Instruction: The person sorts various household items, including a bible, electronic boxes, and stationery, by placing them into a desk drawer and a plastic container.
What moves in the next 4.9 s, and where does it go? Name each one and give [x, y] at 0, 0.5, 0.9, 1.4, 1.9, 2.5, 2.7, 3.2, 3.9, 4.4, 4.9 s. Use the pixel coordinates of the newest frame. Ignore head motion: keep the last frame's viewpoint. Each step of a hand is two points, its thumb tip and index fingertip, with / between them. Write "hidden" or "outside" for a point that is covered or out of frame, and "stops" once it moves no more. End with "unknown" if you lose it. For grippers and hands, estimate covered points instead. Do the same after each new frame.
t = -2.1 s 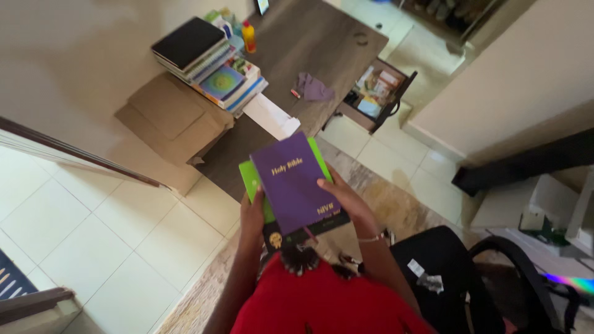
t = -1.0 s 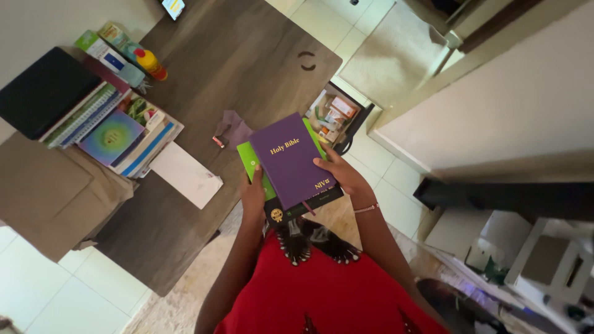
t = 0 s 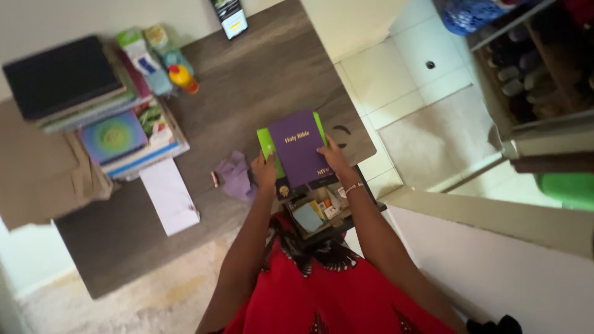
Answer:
purple Holy Bible: [302, 148] [298, 146] [298, 146] [298, 146] [298, 146] [298, 146] [298, 146] [298, 146] [297, 143] [298, 139] [302, 77]
dark desk drawer: [325, 209] [325, 209] [331, 206] [330, 206] [325, 197] [320, 186] [320, 186] [322, 185] [324, 185] hidden hidden
left hand: [272, 153]/[272, 151] [285, 207]/[281, 203] [335, 226]/[343, 228] [317, 234]/[326, 230] [296, 223]/[317, 214] [284, 203]/[304, 186] [280, 203]/[293, 183] [274, 200]/[293, 191] [299, 172]/[280, 173] [305, 159]/[291, 157] [309, 94]/[297, 90]
right hand: [319, 149]/[323, 134] [370, 172]/[369, 166] [356, 207]/[357, 204] [357, 231]/[354, 222] [354, 199]/[350, 200] [358, 166]/[333, 171] [357, 164]/[331, 166] [355, 159]/[335, 159] [321, 166]/[325, 148] [319, 145]/[319, 147] [328, 86]/[325, 81]

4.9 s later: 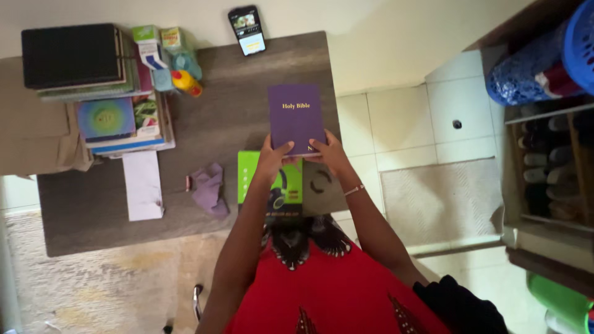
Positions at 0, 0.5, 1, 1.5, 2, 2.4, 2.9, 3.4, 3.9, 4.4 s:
purple Holy Bible: [296, 119] [303, 65] [299, 62] [300, 69] [300, 69] [300, 69] [299, 61] [320, 104] [328, 171] [326, 174]
left hand: [290, 142]/[283, 132] [299, 82]/[290, 80] [305, 93]/[284, 69] [281, 115]/[260, 95] [251, 201]/[233, 192] [295, 137]/[277, 118] [293, 84]/[276, 85] [293, 117]/[285, 112] [252, 197]/[239, 191] [250, 199]/[251, 195]
right hand: [312, 140]/[314, 131] [320, 82]/[329, 68] [313, 83]/[324, 63] [306, 115]/[316, 100] [293, 186]/[305, 171] [317, 129]/[330, 118] [313, 76]/[318, 76] [337, 115]/[331, 116] [341, 187]/[340, 180] [334, 192]/[338, 185]

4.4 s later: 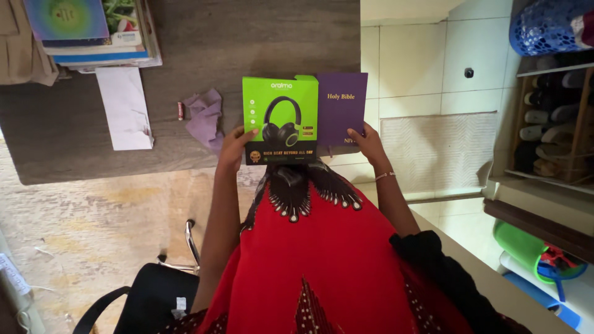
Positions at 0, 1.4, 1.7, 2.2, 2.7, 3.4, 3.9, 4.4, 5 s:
purple Holy Bible: [341, 109] [330, 96] [330, 96] [329, 102] [327, 107] outside outside outside outside
green headphone box: [280, 121] outside stops
left hand: [255, 132]/[256, 127] outside outside [279, 76]/[275, 77] [314, 121]/[309, 114] outside outside outside [138, 148]/[160, 92]
right hand: [348, 130]/[352, 123] outside outside [351, 89]/[361, 81] [335, 112]/[344, 113] outside outside outside [242, 46]/[204, 52]

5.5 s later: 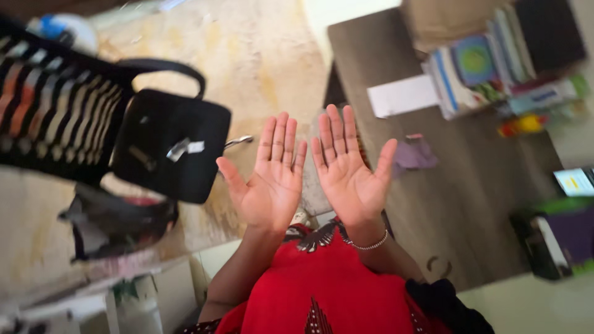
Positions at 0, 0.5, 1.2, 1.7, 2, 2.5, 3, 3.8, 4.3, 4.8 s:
left hand: [216, 158]/[275, 117] [81, 167]/[145, 107] outside outside outside outside outside outside outside outside
right hand: [396, 138]/[345, 107] [255, 72]/[201, 66] outside outside outside outside outside outside outside outside

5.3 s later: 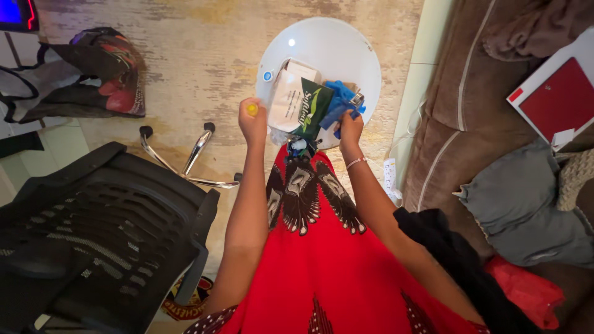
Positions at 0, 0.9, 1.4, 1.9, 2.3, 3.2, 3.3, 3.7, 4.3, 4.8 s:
green and white Softleaf tissue pack: [299, 104] [229, 158] outside outside outside outside outside outside stops
blue hand grip strengthener: [343, 109] [276, 136] outside outside outside outside outside outside outside outside
small yellow-capped bottle: [251, 109] [193, 208] outside outside outside outside outside outside outside outside
left hand: [261, 106]/[256, 101] [188, 217]/[180, 210] outside outside outside outside outside outside outside outside
right hand: [345, 109]/[345, 110] [273, 146]/[264, 133] outside outside outside outside outside outside outside outside

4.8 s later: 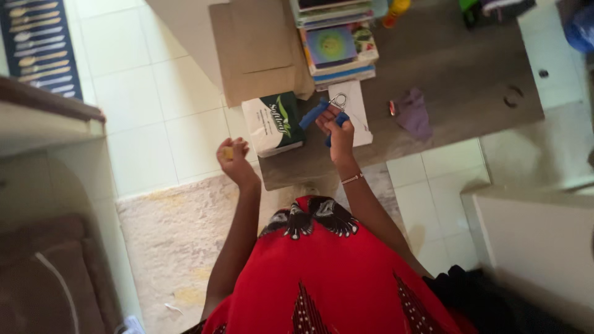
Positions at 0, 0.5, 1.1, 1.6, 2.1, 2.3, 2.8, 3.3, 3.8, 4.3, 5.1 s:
dark desk drawer: [436, 140] [436, 140] [436, 140] [436, 140] hidden hidden hidden hidden [468, 138] [476, 155] [506, 148]
blue hand grip strengthener: [328, 116] [386, 173] [493, 193] [495, 174] [472, 129] [466, 120] [467, 115] stops
small yellow-capped bottle: [227, 153] [336, 174] [438, 164] [456, 138] [447, 116] [450, 108] stops
left hand: [237, 141]/[228, 139] [358, 177]/[352, 172] [461, 175]/[458, 168] [480, 145]/[478, 135] [464, 115]/[467, 103] [468, 108]/[465, 95] [459, 145]/[450, 143] [458, 138]/[448, 134] [457, 134]/[457, 133] [473, 176]/[472, 172] [491, 117]/[484, 111]
right hand: [327, 123]/[326, 107] [389, 182]/[395, 161] [510, 203]/[516, 185] [518, 171]/[511, 164] [489, 126]/[484, 122] [481, 113]/[479, 110] [511, 114]/[510, 107] [502, 137]/[485, 139] [503, 141]/[487, 143] [503, 166]/[492, 170] [504, 115]/[503, 108]

